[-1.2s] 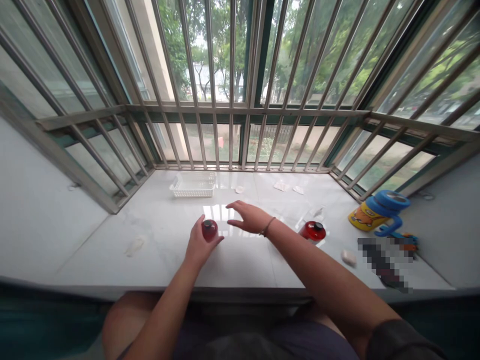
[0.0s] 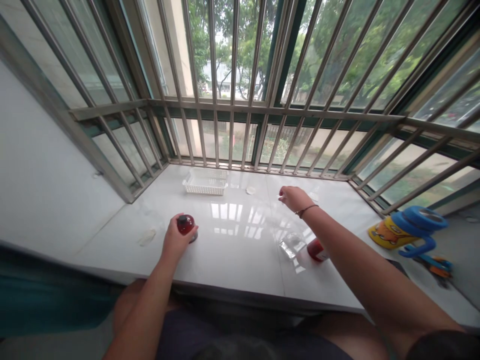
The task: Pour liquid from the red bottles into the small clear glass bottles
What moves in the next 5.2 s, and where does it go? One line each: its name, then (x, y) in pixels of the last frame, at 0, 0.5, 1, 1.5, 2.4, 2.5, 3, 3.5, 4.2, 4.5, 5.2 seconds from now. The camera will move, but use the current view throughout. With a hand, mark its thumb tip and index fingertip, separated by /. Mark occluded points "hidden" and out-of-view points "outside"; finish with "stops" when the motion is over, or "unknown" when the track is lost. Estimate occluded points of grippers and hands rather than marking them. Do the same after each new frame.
red bottle with white label: (317, 250) (317, 250) (317, 250) (317, 250) (307, 221) stops
small square clear glass bottle: (282, 214) (240, 261) (243, 262) (250, 255) (246, 257) (248, 256) (248, 260) (250, 261) (257, 266) stops
white pump top with tube: (283, 200) (241, 252) (245, 256) (250, 250) (247, 252) (249, 252) (248, 253) (251, 254) (256, 249) (228, 238) hidden
left hand: (196, 226)/(183, 215) (199, 236)/(182, 219) (244, 264)/(238, 242) (252, 254)/(251, 242) (253, 255)/(245, 248) (254, 256)/(248, 251) (255, 257)/(246, 247) (256, 258)/(249, 238) (256, 255)/(254, 246) (227, 242)/(222, 234) (164, 234)/(162, 228)
right hand: (280, 199)/(280, 197) (242, 260)/(236, 253) (262, 261)/(256, 243) (288, 247)/(285, 231) (305, 229)/(321, 217) (305, 230)/(320, 220) (261, 265)/(266, 248) (254, 271)/(257, 254) (252, 269)/(260, 250) stops

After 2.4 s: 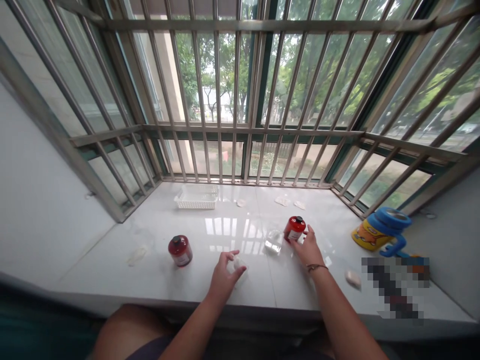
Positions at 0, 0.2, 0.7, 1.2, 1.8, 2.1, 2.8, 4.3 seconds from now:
red bottle with white label: (180, 251) (180, 251) (180, 251) (180, 251) (180, 251) (180, 251) (180, 251) (206, 253)
small square clear glass bottle: (236, 268) (238, 267) (237, 271) (240, 272) (246, 277) stops
white pump top with tube: (237, 263) (239, 263) (237, 265) (241, 265) (243, 258) (215, 247) hidden (158, 254)
small black bottle cap: (176, 240) (176, 240) (176, 240) (176, 240) (176, 240) (176, 240) (176, 240) (204, 243)
left hand: (243, 266)/(236, 260) (244, 267)/(239, 263) (245, 268)/(237, 259) (246, 269)/(239, 250) (244, 264)/(243, 256) (215, 253)/(211, 245) (155, 252)/(154, 245) (210, 244)/(206, 238)
right hand: (293, 237)/(308, 225) (292, 238)/(305, 227) (252, 276)/(255, 258) (245, 283)/(246, 264) (243, 281)/(250, 261) (241, 282)/(249, 261) (241, 282)/(248, 263) (242, 282)/(247, 265)

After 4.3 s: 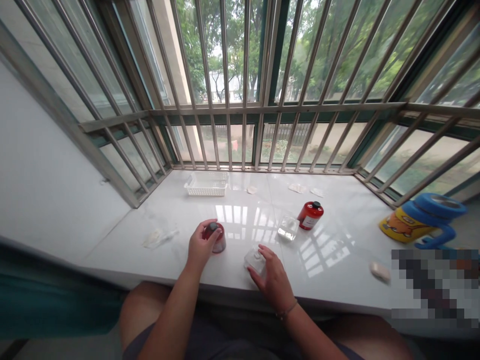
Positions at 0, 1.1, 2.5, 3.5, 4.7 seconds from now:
red bottle with white label: (215, 238) (215, 237) (297, 326) (304, 267) (307, 259)
small square clear glass bottle: (255, 260) (255, 260) (257, 262) (258, 259) (262, 278)
small black bottle cap: (212, 228) (187, 239) stops
left hand: (219, 229)/(214, 223) (180, 243)/(185, 235) outside/(302, 289) (262, 273)/(249, 245) (270, 299)/(258, 258)
right hand: (252, 268)/(258, 251) (252, 268)/(258, 250) (281, 344)/(298, 295) (292, 272)/(308, 256) (308, 268)/(296, 245)

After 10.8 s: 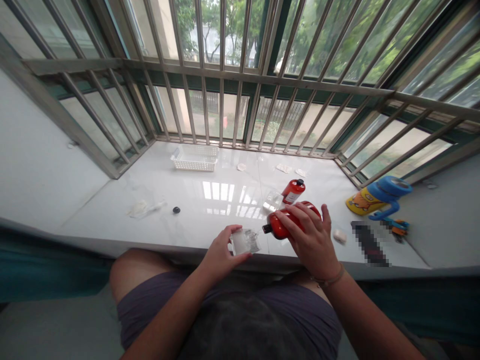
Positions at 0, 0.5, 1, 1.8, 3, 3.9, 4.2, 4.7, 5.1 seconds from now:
red bottle with white label: (293, 221) (292, 220) (292, 219) (291, 219) (286, 219) (281, 220) (279, 221) (272, 229) (276, 229)
small square clear glass bottle: (245, 241) (244, 241) (244, 242) (245, 242) (245, 243) (244, 242) (244, 242) (240, 239) (231, 225)
left hand: (249, 255)/(242, 229) (249, 255)/(242, 229) (249, 255)/(241, 229) (249, 255)/(241, 230) (249, 256)/(241, 231) (249, 256)/(241, 231) (249, 256)/(241, 231) (244, 250)/(237, 228) (233, 234)/(226, 215)
right hand: (288, 225)/(277, 215) (287, 225)/(277, 214) (288, 225)/(276, 214) (287, 225)/(272, 214) (286, 225)/(267, 218) (278, 226)/(262, 220) (274, 227)/(259, 221) (273, 232)/(269, 216) (265, 233)/(280, 218)

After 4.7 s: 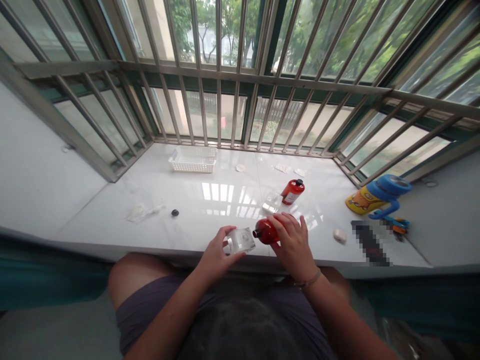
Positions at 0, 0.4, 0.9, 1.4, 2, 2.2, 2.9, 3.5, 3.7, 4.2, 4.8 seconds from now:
red bottle with white label: (271, 231) (276, 230) (266, 228) (263, 227) (262, 226) (263, 226) (266, 229) (263, 229) (257, 233) (253, 233) (252, 231)
small square clear glass bottle: (240, 241) (230, 227) (220, 221) stops
small black bottle cap: (175, 213) (175, 213) (175, 213) (177, 210) (201, 207) (218, 209) (274, 219) (269, 221) (260, 227) (256, 226) (255, 227)
left hand: (244, 253)/(236, 230) (232, 237)/(225, 217) (219, 230)/(212, 210) (179, 214)/(180, 208) (208, 205)/(205, 205) (228, 208)/(223, 206) (271, 222)/(279, 219) (278, 237)/(272, 216) (275, 241)/(264, 228) (264, 237)/(261, 229) (264, 238)/(258, 227)
right hand: (273, 234)/(268, 218) (265, 235)/(280, 219) (257, 235)/(272, 217) (256, 234)/(267, 217) (257, 233)/(268, 216) (256, 234)/(268, 216) (259, 233)/(268, 216) (256, 238)/(263, 219) (249, 242)/(251, 225) (245, 244)/(247, 225) (245, 245)/(248, 224)

